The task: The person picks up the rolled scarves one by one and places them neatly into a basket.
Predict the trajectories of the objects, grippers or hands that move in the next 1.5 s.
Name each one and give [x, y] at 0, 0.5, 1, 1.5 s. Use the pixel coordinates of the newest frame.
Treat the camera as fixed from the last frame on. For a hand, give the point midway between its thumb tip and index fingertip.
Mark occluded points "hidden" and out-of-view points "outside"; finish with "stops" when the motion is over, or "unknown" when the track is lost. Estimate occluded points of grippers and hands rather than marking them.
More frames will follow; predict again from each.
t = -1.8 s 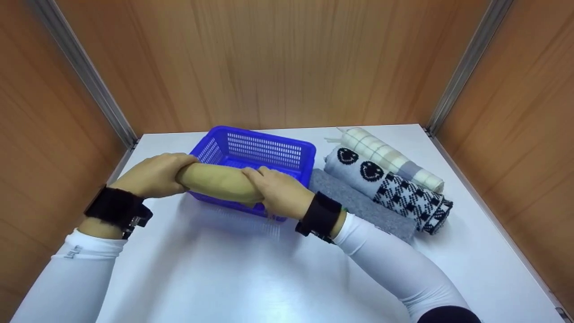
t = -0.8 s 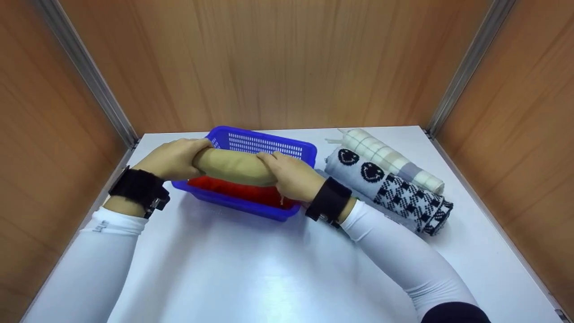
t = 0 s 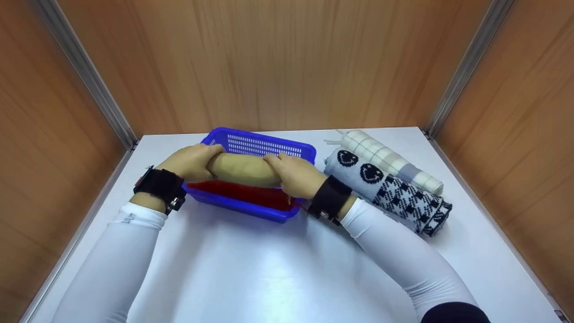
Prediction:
tan rolled scarf: [245, 170] [250, 171] [254, 172] [257, 174]
left hand: [215, 169] [217, 166] [223, 164] [227, 166]
right hand: [268, 170] [271, 172] [276, 176] [280, 180]

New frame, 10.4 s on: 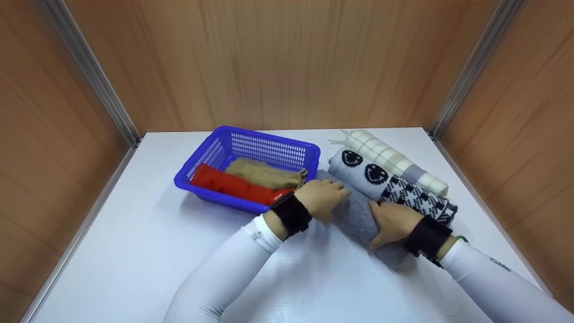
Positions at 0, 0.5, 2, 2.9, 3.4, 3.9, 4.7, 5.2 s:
gray rolled scarf: [359, 218] [359, 219] [359, 219] [359, 217] [363, 215] [370, 206] [382, 194] [379, 186]
left hand: [335, 207] [339, 205] [337, 194] [334, 197] [334, 196] [339, 193] [352, 186] [347, 176]
right hand: [366, 228] [366, 227] [367, 229] [369, 229] [375, 225] [386, 218] [399, 204] [396, 195]

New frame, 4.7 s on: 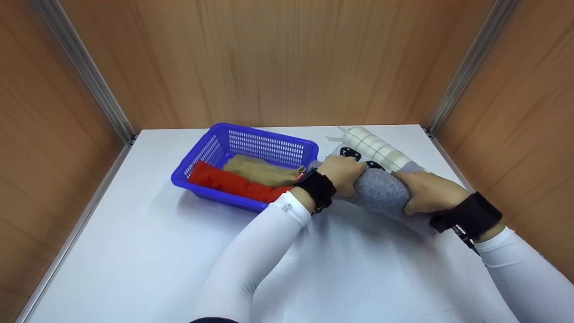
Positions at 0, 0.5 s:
left hand: [351, 183] [346, 172]

